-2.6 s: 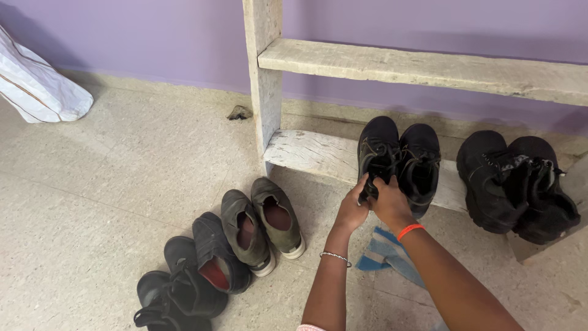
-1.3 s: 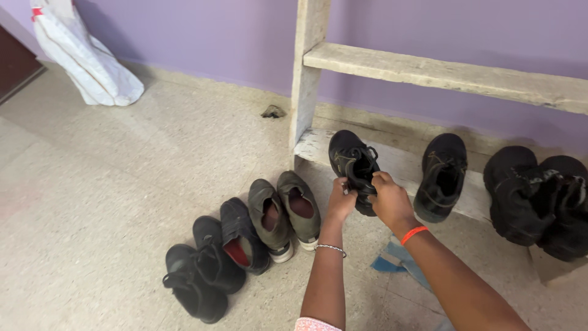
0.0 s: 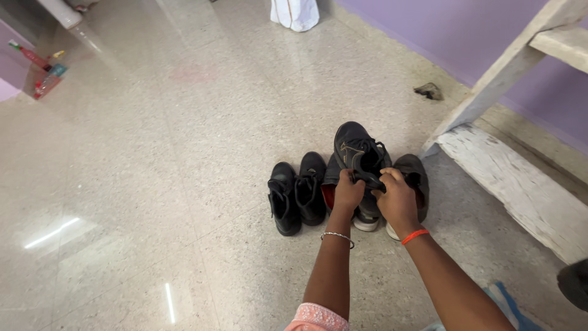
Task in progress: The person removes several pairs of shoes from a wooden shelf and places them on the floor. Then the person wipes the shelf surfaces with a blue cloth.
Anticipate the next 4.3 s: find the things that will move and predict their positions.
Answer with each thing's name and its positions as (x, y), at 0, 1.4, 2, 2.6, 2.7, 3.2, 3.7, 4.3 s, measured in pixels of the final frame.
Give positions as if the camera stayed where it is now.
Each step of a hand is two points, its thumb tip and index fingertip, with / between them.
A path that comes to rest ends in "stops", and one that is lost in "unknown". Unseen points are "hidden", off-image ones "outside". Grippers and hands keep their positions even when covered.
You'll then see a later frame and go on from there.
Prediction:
black shoe with tan stitching: (359, 161) (328, 168) (330, 169) (334, 180) stops
black shoe with tan stitching: (575, 283) (575, 283) (575, 283) (575, 283) (575, 283) (575, 283) (575, 283) outside
left hand: (361, 182)/(351, 172) (327, 202)/(319, 187) (331, 204)/(319, 188) (347, 192)/(333, 177) (354, 191)/(341, 176) (422, 199)/(418, 181) (495, 225)/(499, 209) (569, 278)/outside
right hand: (374, 191)/(380, 178) (328, 195)/(331, 184) (333, 203)/(334, 182) (348, 200)/(352, 178) (357, 199)/(360, 176) (427, 203)/(440, 181) (507, 227)/(523, 208) (587, 278)/outside

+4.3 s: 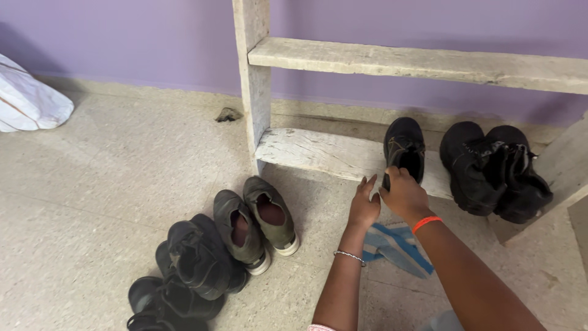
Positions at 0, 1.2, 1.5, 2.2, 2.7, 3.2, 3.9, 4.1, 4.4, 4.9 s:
black shoe with tan stitching: (196, 258) (196, 258) (196, 258) (196, 258) (196, 258) (196, 258) (196, 258) (182, 255) stops
black shoe with tan stitching: (404, 153) (406, 161) (402, 160) (370, 159) (311, 166) (275, 173) (225, 201) (212, 215) (203, 230) (204, 232)
left hand: (376, 196)/(375, 175) (386, 202)/(379, 180) (380, 202)/(370, 182) (364, 197)/(355, 178) (334, 198)/(312, 179) (302, 202)/(270, 192) (253, 229)/(217, 220) (236, 250)/(204, 237) (214, 274)/(185, 263) (207, 279)/(190, 279)
right hand: (381, 190)/(388, 172) (397, 200)/(412, 188) (392, 196)/(406, 185) (368, 189)/(382, 179) (339, 196)/(337, 186) (303, 203)/(299, 193) (245, 228)/(240, 212) (226, 238)/(224, 221) (211, 251)/(212, 232) (210, 256)/(211, 237)

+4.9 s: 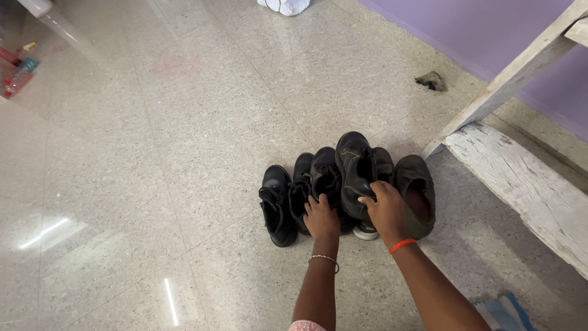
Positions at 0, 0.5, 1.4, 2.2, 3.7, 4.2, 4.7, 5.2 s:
left hand: (335, 211)/(323, 200) (328, 206)/(318, 204) (342, 203)/(326, 189) (431, 201)/(422, 184) outside outside outside outside
right hand: (359, 199)/(372, 185) (356, 199)/(367, 184) (354, 205)/(374, 171) (437, 214)/(450, 186) outside outside outside outside

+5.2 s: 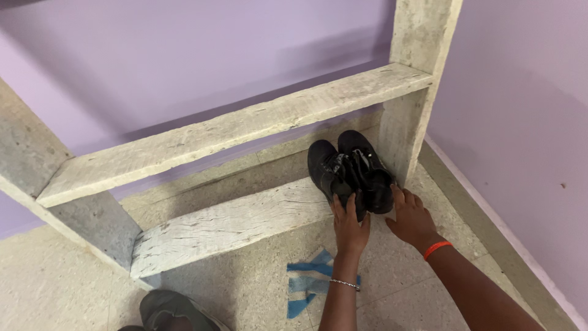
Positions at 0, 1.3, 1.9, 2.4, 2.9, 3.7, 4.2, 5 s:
black shoe with speckled laces: (334, 177) (310, 187) (233, 222) (204, 274) (197, 291) (217, 288) stops
left hand: (368, 215)/(352, 193) (332, 232)/(326, 220) (270, 282)/(261, 271) (237, 319)/(225, 311) (235, 330)/(220, 328) (247, 320)/(230, 314) (247, 315)/(230, 305) (248, 307)/(240, 305)
right hand: (387, 222)/(396, 186) (340, 232)/(333, 199) (276, 279)/(258, 261) (243, 315)/(219, 296) (238, 329)/(215, 316) (247, 316)/(229, 300) (246, 315)/(228, 299) (254, 315)/(236, 296)

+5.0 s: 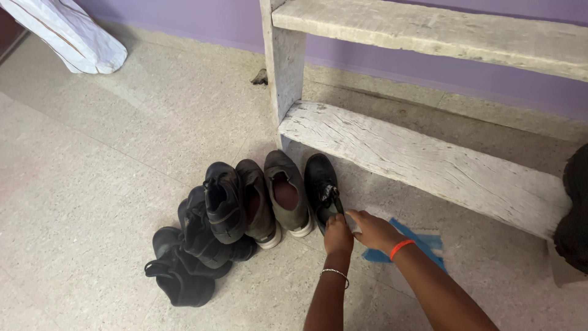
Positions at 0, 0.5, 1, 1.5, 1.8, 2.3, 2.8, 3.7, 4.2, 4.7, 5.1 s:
black shoe with grey-edged tongue: (574, 211) (574, 211) (574, 211) (574, 211) (574, 211) outside outside (587, 199) (532, 183) (439, 173) (375, 180)
left hand: (347, 226)/(342, 220) (376, 218)/(374, 204) (425, 222)/(431, 201) (481, 233)/(493, 206) (525, 241)/(545, 214) (573, 264)/outside (581, 264)/outside (562, 256)/outside (577, 243)/(540, 206) (499, 234)/(459, 197) (433, 235)/(402, 212)
right hand: (355, 237)/(349, 211) (385, 222)/(380, 202) (443, 221)/(441, 196) (506, 239)/(505, 214) (547, 248)/(549, 221) outside (578, 254)/outside (578, 249)/outside (558, 247)/(580, 235) (489, 241)/(501, 226) (434, 244)/(434, 226)

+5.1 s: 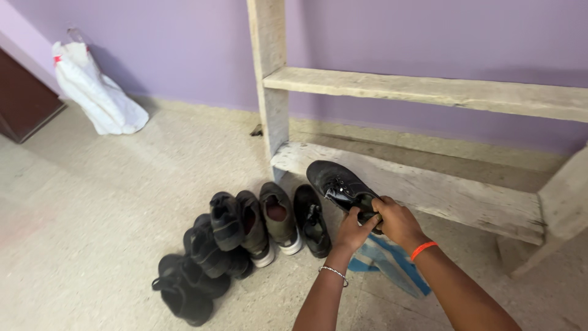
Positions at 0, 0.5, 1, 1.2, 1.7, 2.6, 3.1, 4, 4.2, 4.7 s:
black shoe with grey-edged tongue: (343, 191) (333, 207) (342, 210) (345, 207) (338, 203) (331, 203) stops
blue striped cloth: (388, 261) (388, 261) (388, 261) (388, 261) (388, 261) (388, 261) (388, 261) (378, 256) (375, 250) (371, 246)
left hand: (379, 218)/(360, 208) (363, 222)/(352, 221) (366, 221)/(354, 221) (363, 222)/(350, 212) (350, 222)/(337, 211) (344, 239)/(334, 225) (347, 242)/(336, 227) (348, 232)/(351, 226) (357, 237)/(360, 231) (358, 241)/(357, 232)
right hand: (382, 226)/(379, 212) (365, 236)/(362, 217) (364, 238)/(367, 221) (362, 233)/(366, 217) (355, 222)/(354, 212) (342, 232)/(346, 219) (348, 238)/(346, 216) (389, 259)/(375, 248) (396, 266)/(385, 260) (380, 257)/(383, 253)

